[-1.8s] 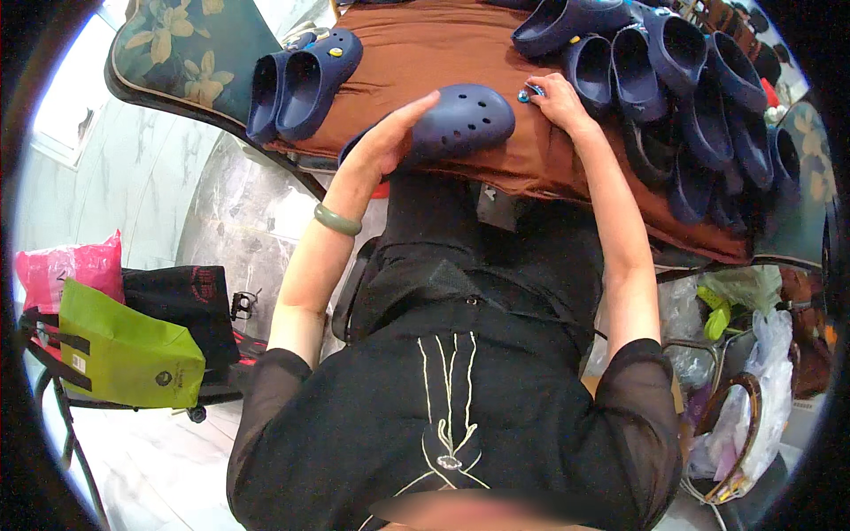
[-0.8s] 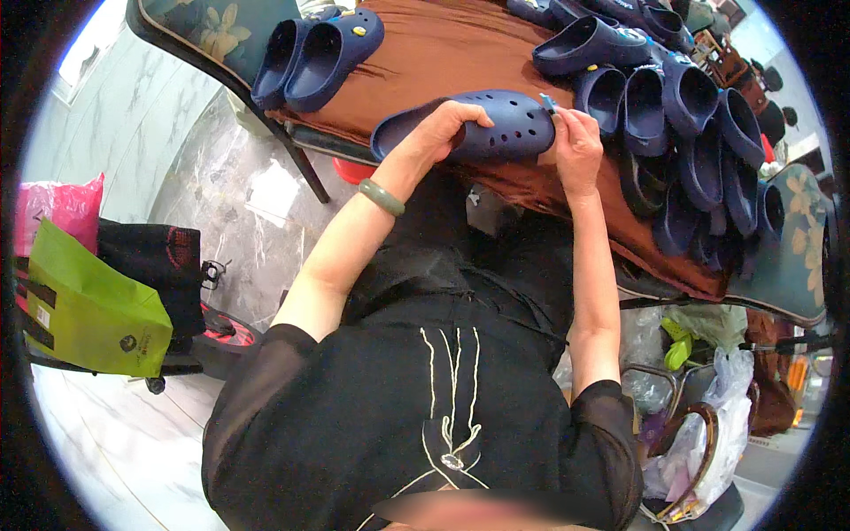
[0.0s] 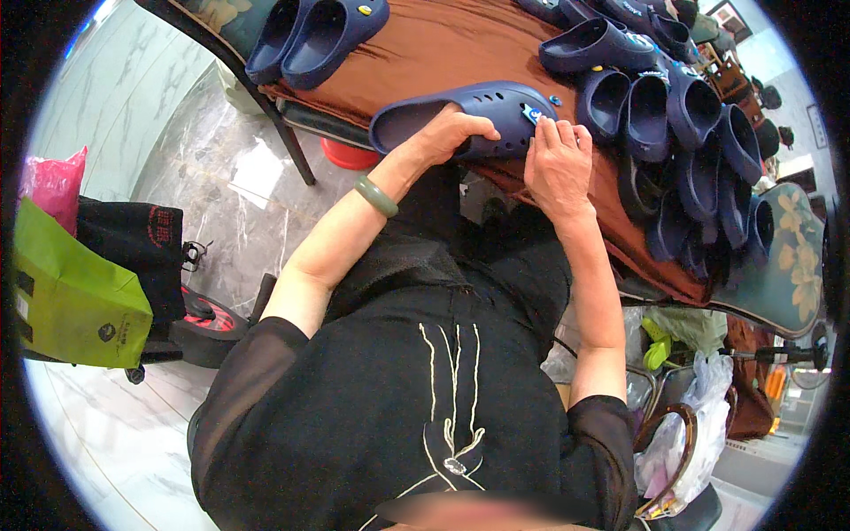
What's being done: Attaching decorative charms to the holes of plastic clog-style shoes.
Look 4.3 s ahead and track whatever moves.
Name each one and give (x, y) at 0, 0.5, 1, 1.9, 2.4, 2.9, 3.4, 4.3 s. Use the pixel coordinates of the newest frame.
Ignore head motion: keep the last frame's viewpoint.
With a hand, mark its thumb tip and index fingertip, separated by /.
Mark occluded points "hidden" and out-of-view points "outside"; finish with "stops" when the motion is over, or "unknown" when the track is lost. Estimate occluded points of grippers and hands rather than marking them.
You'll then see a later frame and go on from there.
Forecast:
navy clog: (471, 119) (470, 121) (459, 125) (472, 123) (470, 132) (453, 84) (449, 89) (454, 102)
blue and white "Alice" charm: (533, 114) (509, 104) (484, 94) (489, 100) (473, 100) (453, 50) (460, 56) (466, 70)
small white charm: hidden hidden hidden hidden (587, 143) (587, 143) (581, 140) (514, 85)
left hand: (495, 132)/(506, 114) (491, 133)/(501, 116) (488, 138)/(500, 118) (486, 138)/(497, 118) (482, 137)/(491, 114) (456, 65)/(469, 64) (458, 60)/(472, 61) (469, 86)/(482, 81)
right hand: (534, 139)/(540, 121) (549, 118)/(552, 107) (508, 103)/(502, 91) (535, 129)/(545, 100) (487, 101)/(477, 88) (601, 117)/(598, 112) (574, 137)/(578, 132) (520, 91)/(521, 80)

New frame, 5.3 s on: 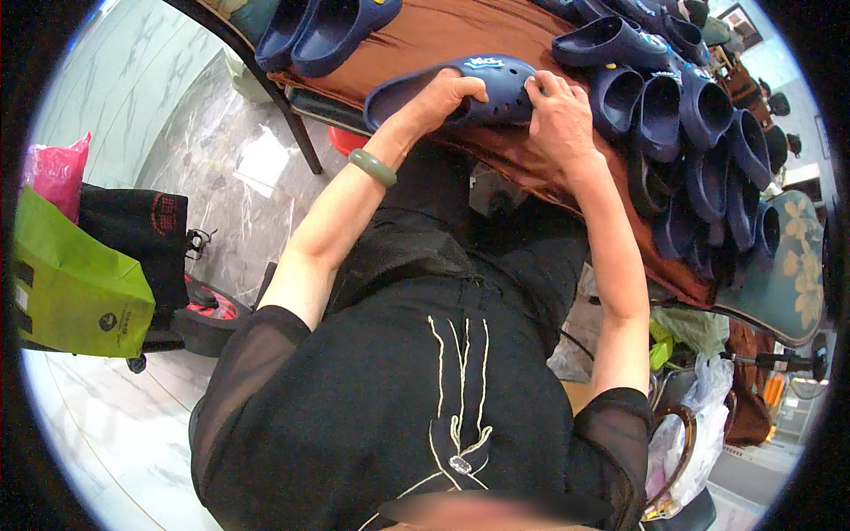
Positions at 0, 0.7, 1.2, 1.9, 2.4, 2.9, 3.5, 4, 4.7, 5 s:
blue and white "Alice" charm: (483, 62) (486, 66) (465, 49) (467, 50) (470, 49) (478, 53) (475, 61) (478, 51) (488, 56) (491, 57)
small white charm: (530, 80) (520, 66) (513, 55) (517, 59) (520, 60) (521, 65) (522, 71) (528, 68) (532, 83) (533, 84)
small blue and pink charm: (550, 101) (550, 101) (550, 101) (552, 103) (554, 104) (495, 90) (498, 95) hidden hidden hidden
left hand: (483, 93)/(495, 89) (486, 102)/(499, 89) (474, 65)/(487, 61) (474, 63)/(488, 57) (473, 62)/(488, 56) (478, 58)/(486, 61) (500, 67)/(502, 72) (491, 90)/(499, 79) (485, 82)/(495, 66) (489, 83)/(486, 75)
right hand: (537, 103)/(532, 83) (523, 85)/(532, 70) (563, 64)/(562, 68) (553, 100)/(553, 96) (559, 98)/(552, 103) (504, 81)/(500, 80) (502, 91)/(504, 92) (506, 90)/(507, 87) (523, 84)/(534, 82) (531, 89)/(539, 87)

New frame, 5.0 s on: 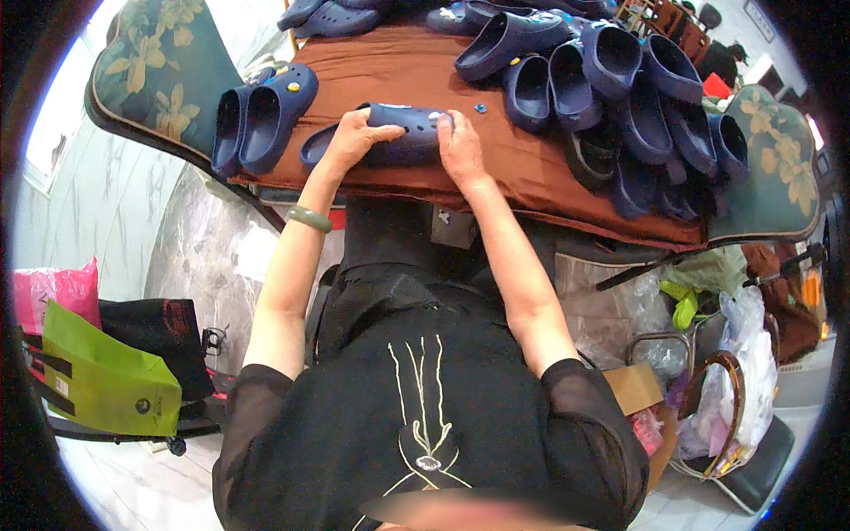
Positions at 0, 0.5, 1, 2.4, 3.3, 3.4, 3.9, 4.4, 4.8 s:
small blue and pink charm: (481, 108) (476, 115) (482, 122) hidden (419, 128) (414, 129) (423, 126) (423, 134) (414, 127)
left hand: (400, 130)/(398, 123) (400, 128)/(392, 134) (388, 103)/(394, 125) (403, 135)/(402, 130) (405, 136)/(402, 135) (406, 135)/(393, 139) (405, 140)/(401, 135) (405, 150)/(399, 143) (397, 134)/(400, 132)
right hand: (443, 118)/(453, 112) (474, 117)/(481, 111) (478, 123)/(486, 118) (426, 148)/(425, 133) (439, 151)/(425, 129) (438, 152)/(423, 125) (431, 124)/(433, 119) (423, 136)/(437, 99) (438, 121)/(448, 107)

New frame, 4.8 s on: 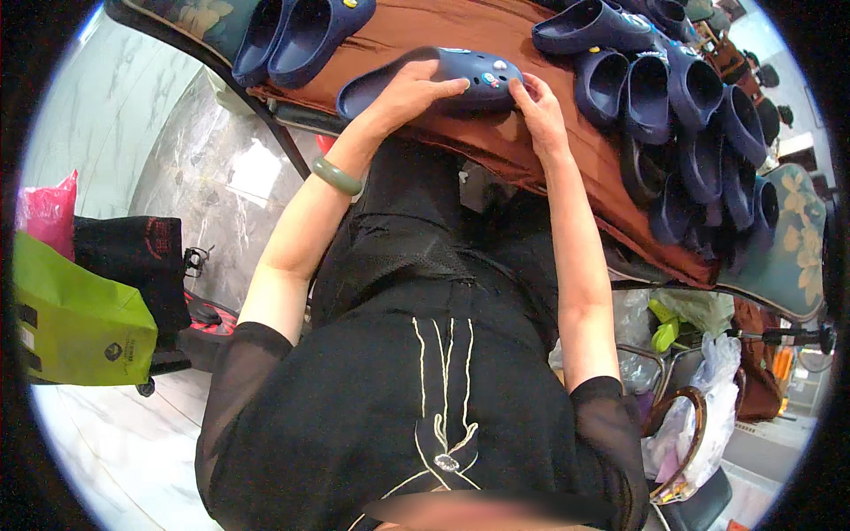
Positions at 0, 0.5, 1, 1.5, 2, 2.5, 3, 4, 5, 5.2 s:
navy clog: (433, 84) (444, 84) (442, 83) (443, 81) (437, 58) (439, 28) (590, 36) (633, 33) stops
navy clog: (319, 36) (319, 36) (319, 36) (319, 36) (319, 36) (319, 36) (319, 36) (404, 54) (458, 103) (456, 102)
blue and white "Alice" charm: (456, 50) (455, 49) (448, 48) (456, 47) (449, 30) (419, 3) hidden hidden hidden hidden
small white charm: (501, 64) (503, 64) (498, 64) (500, 63) (484, 34) outside hidden hidden hidden hidden
small blue and pink charm: (469, 82) (462, 85) (457, 85) (457, 83) (462, 53) (456, 27) hidden hidden hidden hidden
small blue and pink charm: (490, 80) (487, 79) (484, 79) (487, 77) (479, 46) (471, 4) hidden hidden hidden hidden
round yellow charm: (351, 3) (351, 3) (351, 3) (351, 3) (351, 3) (351, 3) (351, 3) (424, 44) (479, 109) (483, 109)
bright blue charm: hidden hidden hidden hidden hidden hidden hidden (407, 16) (495, 69) (498, 66)
white and black charm: hidden hidden hidden hidden hidden hidden hidden (434, 8) (527, 73) (518, 68)
left hand: (466, 81)/(465, 80) (467, 92)/(463, 82) (461, 92)/(450, 83) (430, 110)/(430, 84) (446, 81)/(425, 66) (469, 66)/(460, 54) (476, 43)/(482, 29) (390, 105)/(385, 91) (480, 69)/(485, 77) (482, 68)/(486, 74)
right hand: (507, 81)/(518, 69) (489, 93)/(493, 80) (482, 90)/(489, 84) (519, 113)/(521, 111) (512, 120)/(514, 115) (475, 132)/(501, 95) (572, 65)/(582, 45) (542, 52)/(563, 48) (513, 73)/(513, 66) (520, 65)/(520, 66)

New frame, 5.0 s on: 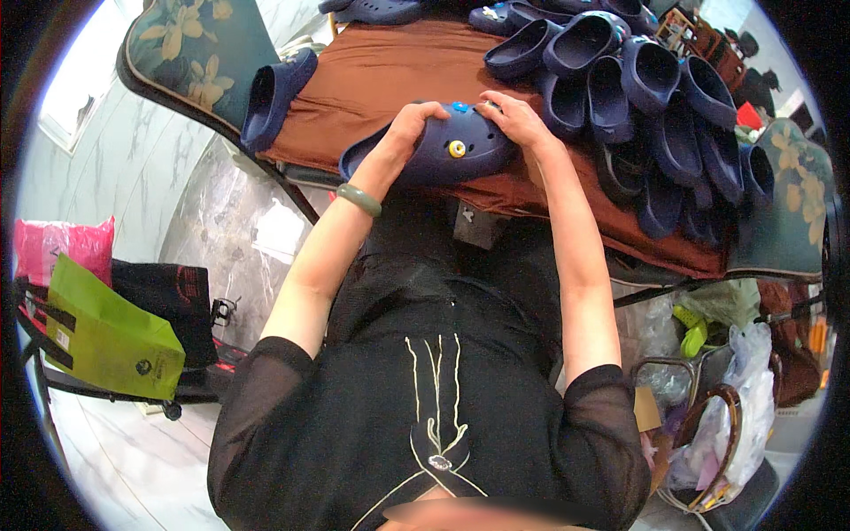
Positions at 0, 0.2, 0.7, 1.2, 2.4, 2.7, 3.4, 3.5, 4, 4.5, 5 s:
bright blue charm: (460, 109) (462, 106) (460, 110) (463, 106) (456, 105) (435, 105) hidden hidden hidden hidden hidden
right hand: (479, 109)/(481, 103) (484, 101)/(486, 101) (481, 105)/(485, 106) (490, 101)/(496, 98) (466, 82)/(468, 80) (439, 107)/(431, 100) (462, 81)/(463, 86) (459, 91)/(462, 97) (445, 154)/(464, 130) (470, 105)/(476, 113) (519, 113)/(523, 115)

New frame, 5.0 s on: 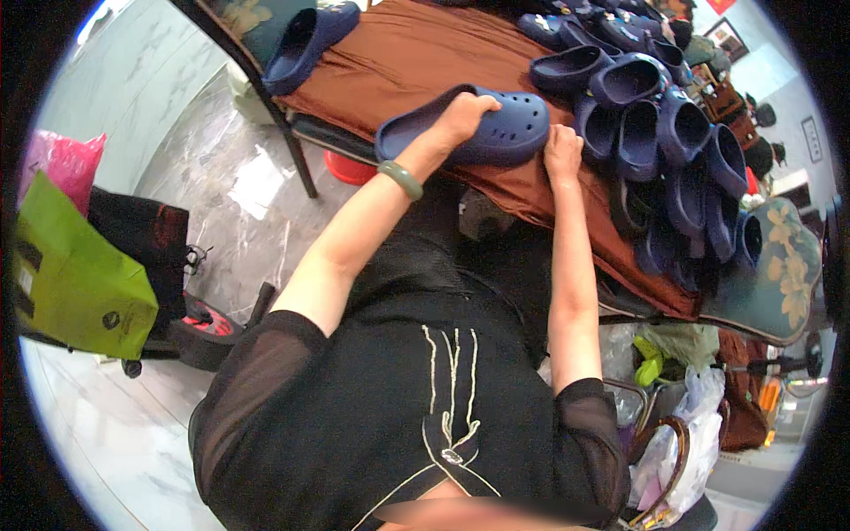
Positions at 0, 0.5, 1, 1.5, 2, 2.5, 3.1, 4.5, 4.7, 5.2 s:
navy clog: (467, 130) (462, 124) (459, 121) (441, 72) stops
navy clog: (307, 46) (307, 46) (309, 37) (304, 63) (311, 50) (462, 133) (456, 132) (448, 138) (447, 141) (452, 171)
purple and white charm: hidden hidden (338, 13) (328, 32) (324, 9) (499, 133) (500, 137) hidden hidden hidden
white cartoon charm: hidden hidden (346, 2) (335, 17) outside (529, 121) (524, 111) (553, 146) stops
left hand: (497, 103)/(498, 113) (497, 102)/(496, 114) (319, 67)/(309, 45) (308, 97)/(287, 82) (330, 96)/(307, 99) (433, 149)/(428, 138) (482, 117)/(491, 118) (483, 127)/(491, 126) (484, 135)/(490, 130) (476, 178)/(487, 168)
right hand: (551, 126)/(553, 129) (551, 130)/(554, 128) (476, 158)/(494, 108) (449, 93)/(464, 61) (531, 113)/(526, 110) (516, 130)/(517, 107) (524, 106)/(528, 114) (503, 98)/(501, 103) (488, 94)/(484, 92) (483, 141)/(475, 132)

